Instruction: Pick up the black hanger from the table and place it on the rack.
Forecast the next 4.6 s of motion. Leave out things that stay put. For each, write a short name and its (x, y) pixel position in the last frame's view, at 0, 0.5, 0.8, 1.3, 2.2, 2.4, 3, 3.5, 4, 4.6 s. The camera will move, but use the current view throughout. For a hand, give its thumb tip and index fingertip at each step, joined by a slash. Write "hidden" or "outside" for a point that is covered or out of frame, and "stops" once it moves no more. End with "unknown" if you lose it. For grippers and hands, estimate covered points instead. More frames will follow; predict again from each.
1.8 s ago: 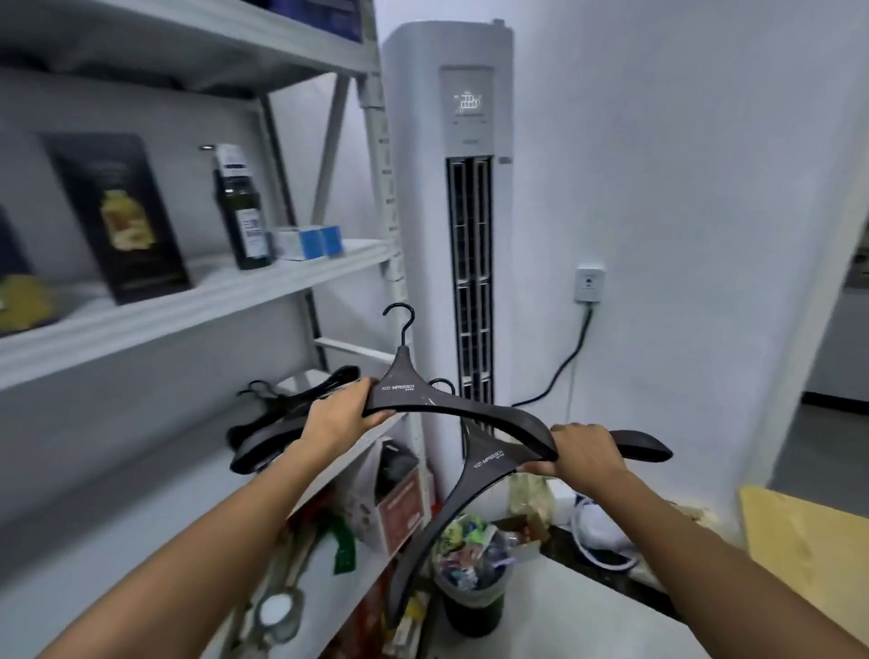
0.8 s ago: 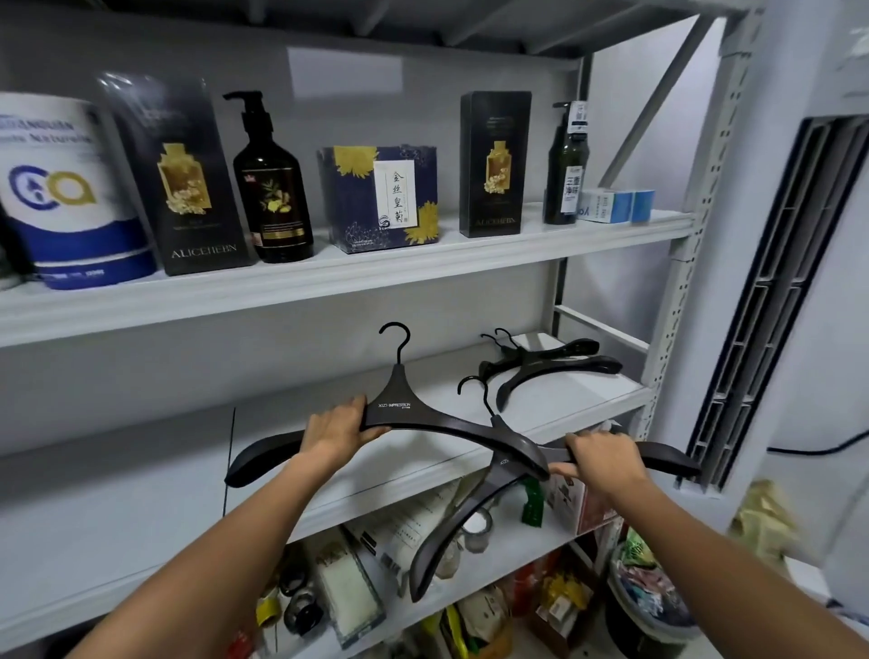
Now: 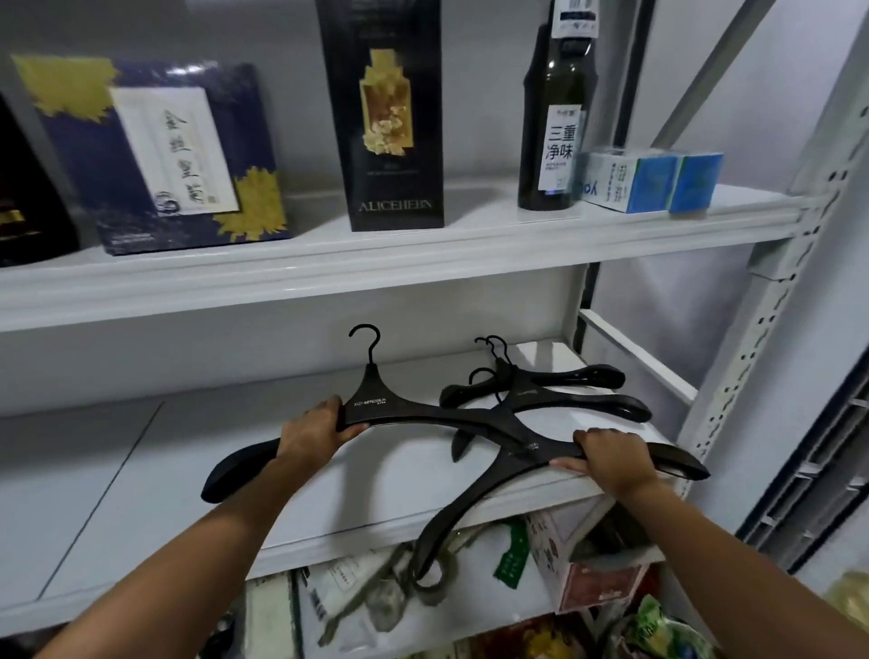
black plastic suit hanger: (372, 404) (392, 390) (392, 394) (334, 395) (297, 402) (307, 403) (311, 394) (311, 394) hidden hidden
black plastic suit hanger: (524, 450) (545, 426) (540, 425) (525, 416) (525, 416) (525, 416) (525, 416) (525, 416) (525, 416) hidden
left hand: (369, 422)/(338, 419) (381, 409)/(354, 407) (381, 413)/(355, 411) (330, 415)/(302, 417) (297, 414)/(276, 415) (302, 415)/(285, 415) (395, 366)/(407, 343) (675, 432)/(700, 400) outside unknown
right hand: (548, 460)/(585, 445) (567, 431)/(590, 426) (563, 428)/(577, 417) (499, 378)/(497, 361) (372, 375)/(371, 360) (376, 378)/(374, 362) (449, 389)/(449, 364) (768, 504)/(775, 463) unknown

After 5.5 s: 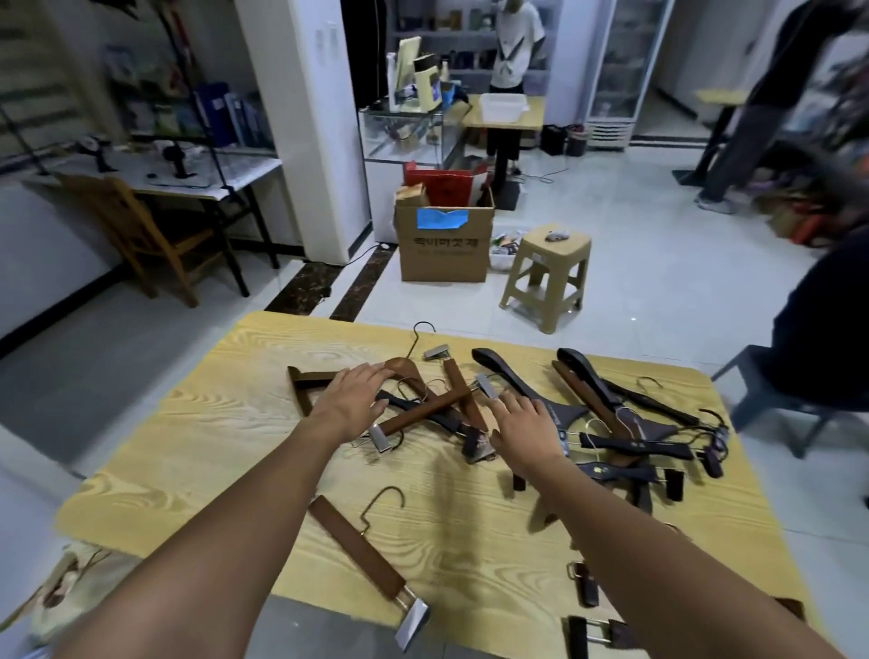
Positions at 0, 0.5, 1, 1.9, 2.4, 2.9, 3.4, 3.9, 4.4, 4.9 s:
black plastic suit hanger: (557, 412) (557, 412) (557, 412) (556, 404) (561, 394) (562, 393) (555, 392) (529, 359) (477, 321) (507, 337)
black clip hanger: (635, 446) (635, 446) (635, 446) (631, 435) (637, 446) (611, 480) stops
flat brown wooden hanger: (608, 421) (608, 421) (608, 421) (608, 421) (608, 421) (608, 421) (616, 424) (636, 426) (604, 448) (588, 467)
left hand: (387, 394)/(392, 363) (497, 380)/(503, 356) (527, 394)/(542, 375) (530, 383)/(544, 382) (541, 380)/(551, 372) (538, 378)/(549, 370) (534, 382)/(540, 374) (494, 353)/(508, 342) (440, 337)/(442, 318) (476, 346)/(473, 335)
right hand: (491, 428)/(485, 395) (592, 435)/(573, 401) (595, 453)/(568, 422) (593, 446)/(575, 430) (607, 457)/(582, 449) (605, 423)/(588, 397) (606, 410)/(604, 403) (609, 408)/(619, 406) (577, 433)/(579, 430) (575, 449)/(571, 443)

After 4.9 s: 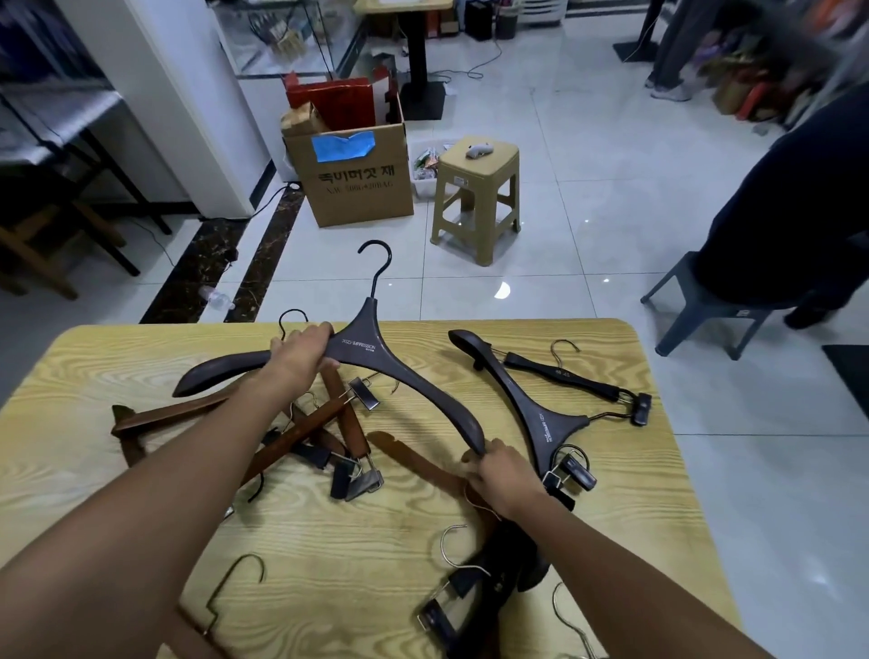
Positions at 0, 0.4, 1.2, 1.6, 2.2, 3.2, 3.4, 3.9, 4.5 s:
black plastic suit hanger: (363, 342) (384, 336) (402, 337) (389, 337) (403, 323) (407, 340) (403, 334) (373, 302) (201, 365)
black plastic suit hanger: (549, 428) (545, 428) (502, 421) (496, 421) (498, 421) (493, 417) (491, 404) (484, 349) (368, 327)
left hand: (331, 356)/(327, 339) (352, 348)/(347, 329) (376, 344)/(370, 327) (363, 346)/(357, 328) (375, 333)/(370, 312) (365, 347)/(375, 317) (370, 343)/(372, 313) (362, 318)/(329, 305) (200, 387)/(137, 374)
right hand: (468, 467)/(468, 453) (542, 429)/(572, 417) (525, 435)/(517, 377) (505, 444)/(526, 396) (541, 424)/(555, 426) (538, 429)/(534, 415) (534, 420)/(528, 402) (516, 362)/(528, 348) (386, 344)/(424, 317)

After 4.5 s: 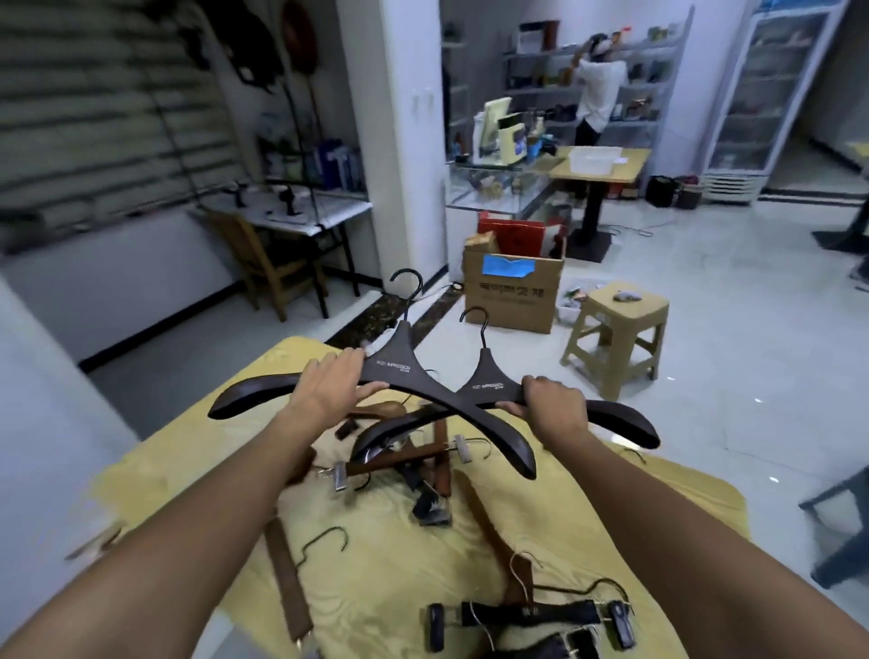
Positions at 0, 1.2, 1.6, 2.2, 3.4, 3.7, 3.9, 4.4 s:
black plastic suit hanger: (489, 385) outside hidden hidden hidden hidden hidden hidden
right hand: (497, 400)/(529, 393) outside unknown

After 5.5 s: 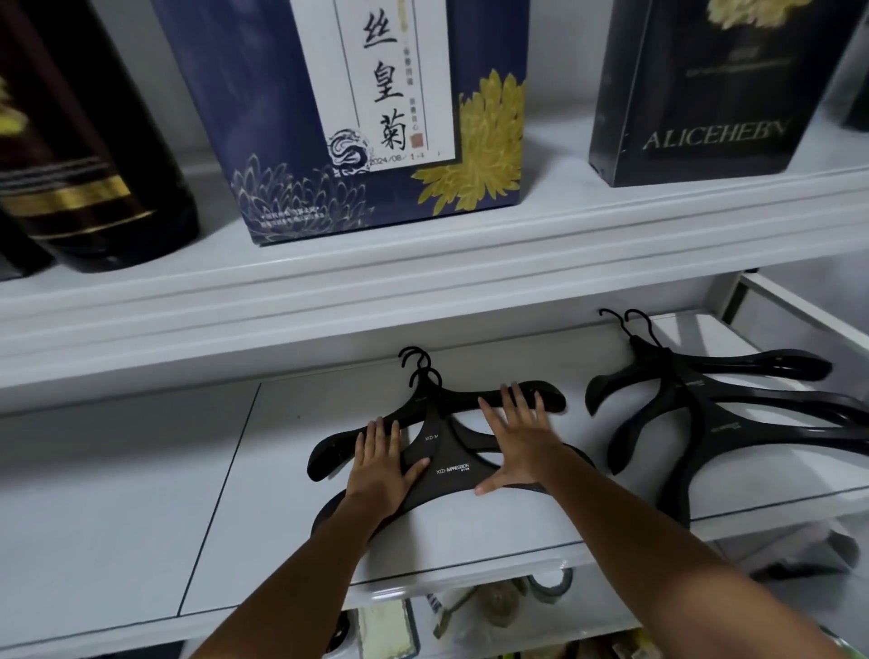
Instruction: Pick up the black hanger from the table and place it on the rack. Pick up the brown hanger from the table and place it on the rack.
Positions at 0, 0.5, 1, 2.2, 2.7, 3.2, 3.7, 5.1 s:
black plastic suit hanger: (449, 466) (460, 462) (470, 510) (470, 510) (470, 510) hidden hidden hidden
left hand: (429, 451)/(391, 415) (436, 445)/(412, 407) (440, 425)/(423, 390) (618, 443)/(629, 383) outside unknown
right hand: (477, 492)/(485, 395) (487, 487)/(504, 405) (489, 453)/(505, 392) (717, 513)/(756, 456) outside unknown

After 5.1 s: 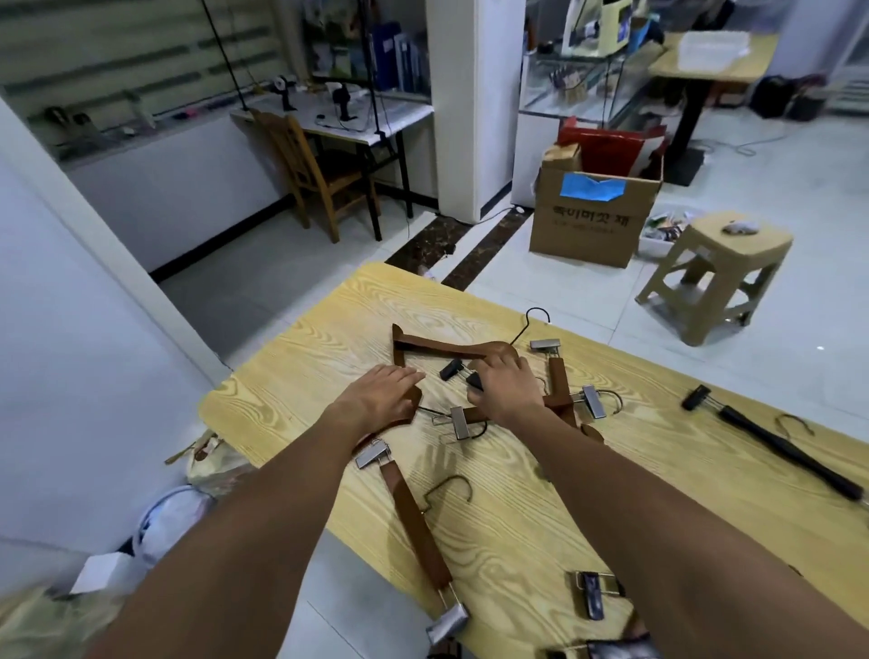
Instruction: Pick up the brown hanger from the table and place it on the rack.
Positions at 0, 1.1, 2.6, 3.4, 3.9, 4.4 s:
brown wooden suit hanger: (405, 402) (404, 406) (370, 348) (391, 338) (391, 342) (394, 336)
brown wooden clip hanger: (530, 406) (530, 406) (530, 406) (530, 406) (517, 409) (527, 444)
black clip hanger: (478, 382) (478, 382) (478, 382) (478, 382) (478, 382) (495, 405)
left hand: (411, 397)/(423, 365) (392, 387)/(419, 379) (360, 352)/(352, 336) (381, 340)/(379, 318) (380, 345)/(378, 321) (384, 339)/(380, 314)
right hand: (467, 386)/(475, 362) (449, 385)/(455, 369) (467, 360)/(477, 343) (489, 369)/(497, 361) (489, 378)/(493, 368) (494, 397)/(506, 400)

